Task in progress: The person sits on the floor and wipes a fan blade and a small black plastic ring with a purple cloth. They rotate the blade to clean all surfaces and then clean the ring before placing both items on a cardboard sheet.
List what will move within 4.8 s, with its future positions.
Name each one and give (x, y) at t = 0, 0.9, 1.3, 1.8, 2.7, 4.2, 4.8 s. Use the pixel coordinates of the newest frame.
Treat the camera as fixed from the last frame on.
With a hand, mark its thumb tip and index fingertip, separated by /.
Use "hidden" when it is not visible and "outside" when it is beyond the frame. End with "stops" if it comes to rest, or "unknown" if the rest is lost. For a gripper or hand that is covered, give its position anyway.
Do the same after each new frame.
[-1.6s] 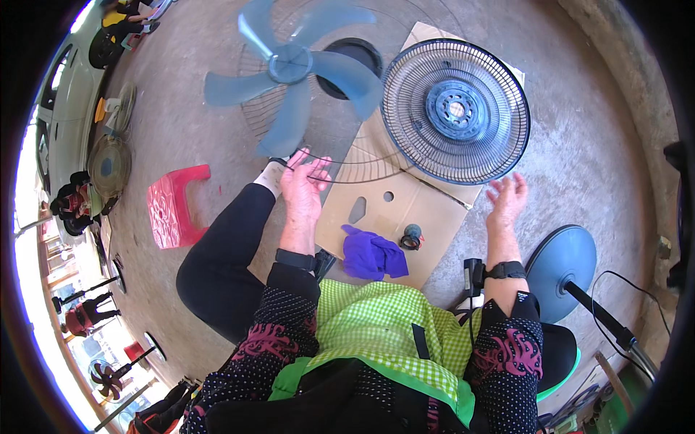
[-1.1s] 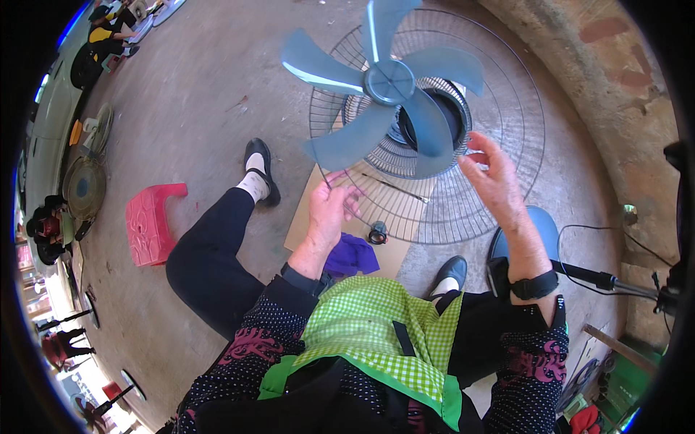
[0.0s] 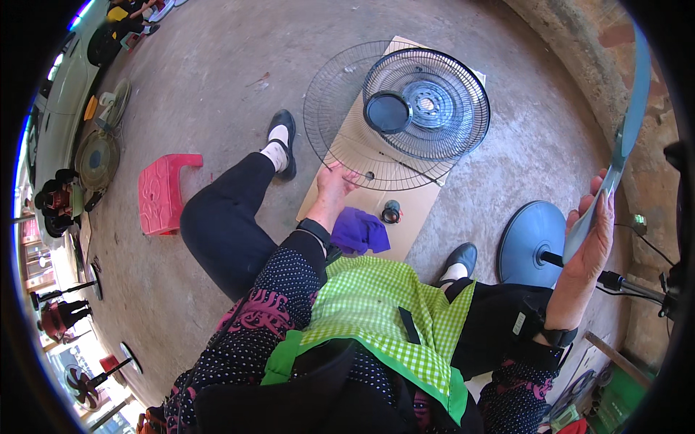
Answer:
blue five-blade fan propeller: (621, 146) (608, 185) (614, 139) (611, 142) (558, 130) (528, 146) (523, 160)
wire fan grille with black center cap: (387, 113) (356, 108) (352, 113) (376, 145) stops
purple cloth: (359, 232) (359, 232) (359, 232) (366, 233) (537, 199) (542, 271) (505, 201)
left hand: (345, 171)/(343, 161) (340, 195)/(334, 188) (338, 193)/(344, 201) (358, 237)/(353, 219) (539, 176)/(547, 131) (497, 211)/(510, 168) (471, 237)/(464, 223)
right hand: (606, 202)/(602, 172) (596, 199)/(604, 171) (579, 186)/(588, 161) (576, 175)/(585, 152) (555, 174)/(528, 146) (522, 173)/(490, 154) (539, 178)/(505, 157)

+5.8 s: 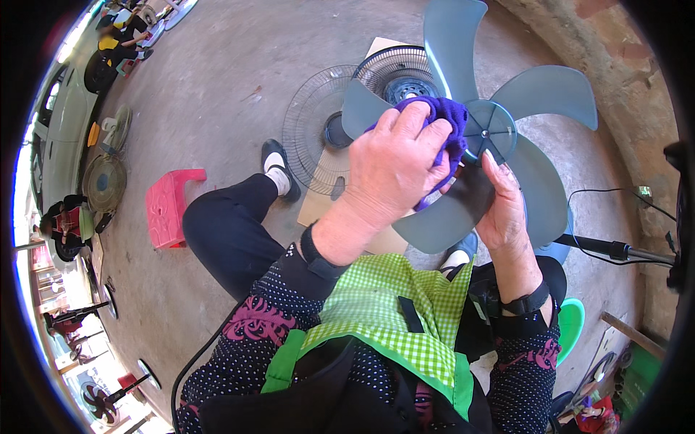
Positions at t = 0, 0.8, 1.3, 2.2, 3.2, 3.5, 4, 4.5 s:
blue five-blade fan propeller: (485, 132) (477, 131) (459, 140) (442, 167) (413, 183) (427, 178) (416, 166) (414, 171)
purple cloth: (440, 130) (288, 138) (380, 136) (418, 138) (255, 101) (426, 140) (382, 114) (383, 116)
left hand: (439, 155)/(444, 127) (259, 109)/(269, 97) (412, 179)/(430, 149) (399, 178)/(417, 159) (236, 64)/(239, 51) (409, 196)/(433, 173) (349, 149)/(349, 130) (379, 137)/(385, 106)
right hand: (489, 154)/(469, 143) (487, 147)/(463, 152) (466, 158)/(448, 155) (438, 187)/(433, 185) (428, 200)/(416, 192) (417, 225)/(410, 206) (426, 208)/(416, 190) (409, 207)/(407, 188)

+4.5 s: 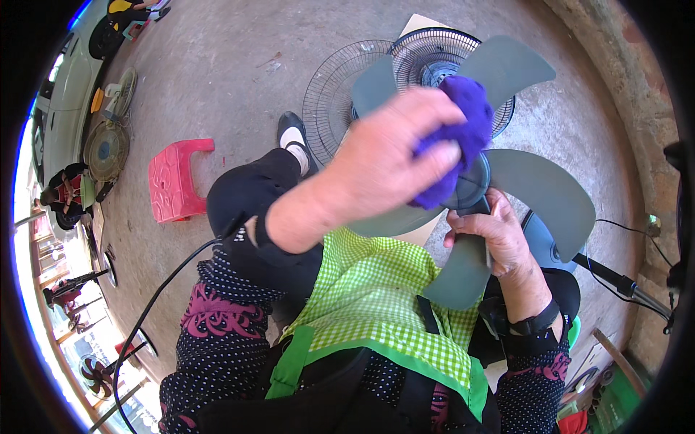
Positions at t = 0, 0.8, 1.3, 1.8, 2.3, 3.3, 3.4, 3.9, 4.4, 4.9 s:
blue five-blade fan propeller: (467, 182) (449, 188) (461, 187) (515, 148) (499, 165) (403, 172) (396, 175) (436, 183) (459, 168) (484, 156)
purple cloth: (458, 128) (445, 86) (463, 67) (473, 112) (374, 88) (515, 154) (520, 145) (473, 173) (415, 95) (482, 138)
left hand: (450, 150)/(463, 118) (432, 111)/(450, 96) (464, 96)/(481, 73) (447, 158)/(466, 143) (306, 50)/(332, 13) (514, 205)/(535, 191) (518, 200)/(538, 185) (467, 209)/(483, 194) (370, 64)/(389, 44) (464, 194)/(503, 180)
right hand: (459, 220)/(455, 197) (456, 232)/(451, 215) (462, 224)/(460, 194) (515, 182)/(514, 164) (504, 194)/(504, 182) (414, 236)/(415, 231) (405, 234)/(405, 229) (428, 217)/(424, 216) (465, 196)/(467, 179) (472, 194)/(473, 171)

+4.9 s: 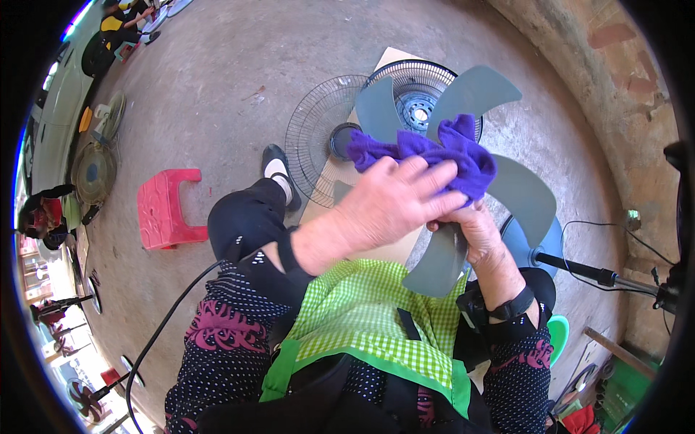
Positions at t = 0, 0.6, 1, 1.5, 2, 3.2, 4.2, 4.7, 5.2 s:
blue five-blade fan propeller: (445, 174) (469, 167) (490, 156) (465, 171) (448, 106) (438, 177) (449, 175) (450, 177) (435, 185)
purple cloth: (440, 157) (347, 113) (292, 116) (376, 176) (348, 158) (405, 126) (365, 179) (429, 151) (416, 173)
left hand: (427, 208)/(460, 191) (314, 106)/(317, 87) (250, 87)/(271, 59) (392, 183)/(395, 148) (366, 131)/(371, 110) (393, 156)/(421, 125) (357, 153)/(400, 128) (409, 180)/(432, 162) (401, 196)/(411, 185)
right hand: (437, 208)/(437, 188) (466, 199)/(466, 174) (489, 187)/(477, 157) (477, 191)/(445, 172) (482, 182)/(482, 154) (445, 200)/(425, 189) (459, 202)/(437, 191) (455, 203)/(442, 189) (439, 206)/(430, 191)

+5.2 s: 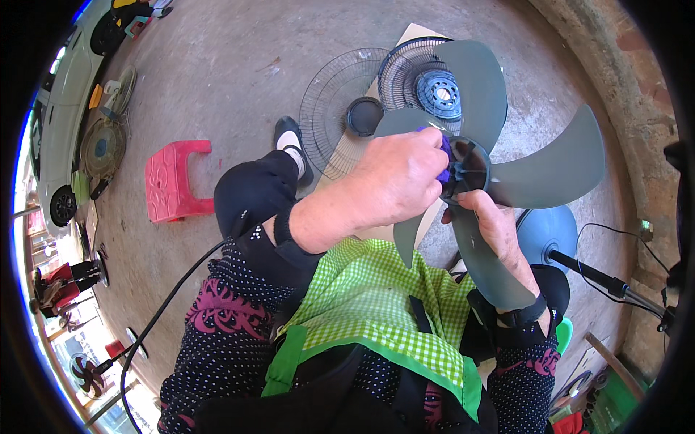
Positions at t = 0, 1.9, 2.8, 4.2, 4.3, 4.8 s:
blue five-blade fan propeller: (460, 169) (481, 155) (486, 163) (483, 153) (484, 153) (491, 155)
purple cloth: (441, 154) (430, 182) (444, 150) (437, 124) (437, 129) (391, 110)
left hand: (423, 178)/(434, 167) (450, 174)/(461, 149) (474, 203)/(483, 128) (429, 119)/(425, 60) (435, 124)/(441, 72) (357, 64)/(374, 48)
right hand: (463, 192)/(454, 175) (494, 166)/(475, 147) (516, 153)/(464, 137) (537, 151)/(473, 131) (537, 151)/(473, 131) (544, 156)/(487, 139)

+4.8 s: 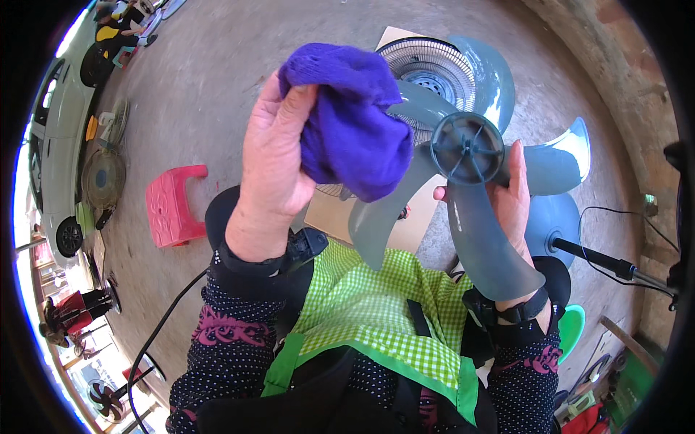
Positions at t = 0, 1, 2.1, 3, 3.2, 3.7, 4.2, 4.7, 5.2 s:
blue five-blade fan propeller: (467, 149) (497, 150) (474, 171) (462, 186) (464, 184) (461, 188) (470, 191) (464, 188) (466, 185)
purple cloth: (350, 119) (357, 210) (419, 173) (420, 196) (428, 202) (423, 203) (417, 209) (415, 205) (390, 206)
left hand: (308, 81)/(327, 62) (342, 227)/(338, 211) (437, 235)/(448, 175) (418, 232)/(448, 213) (432, 263)/(445, 201) (411, 236)/(432, 226) (428, 274)/(445, 233) (433, 264)/(444, 220) (368, 220)/(401, 167)
right hand: (522, 142)/(461, 132) (540, 149)/(497, 137) (517, 167)/(460, 146) (495, 193)/(465, 171) (494, 193)/(469, 169) (494, 189)/(459, 168) (516, 204)/(471, 175) (505, 215)/(476, 167) (522, 195)/(470, 164)

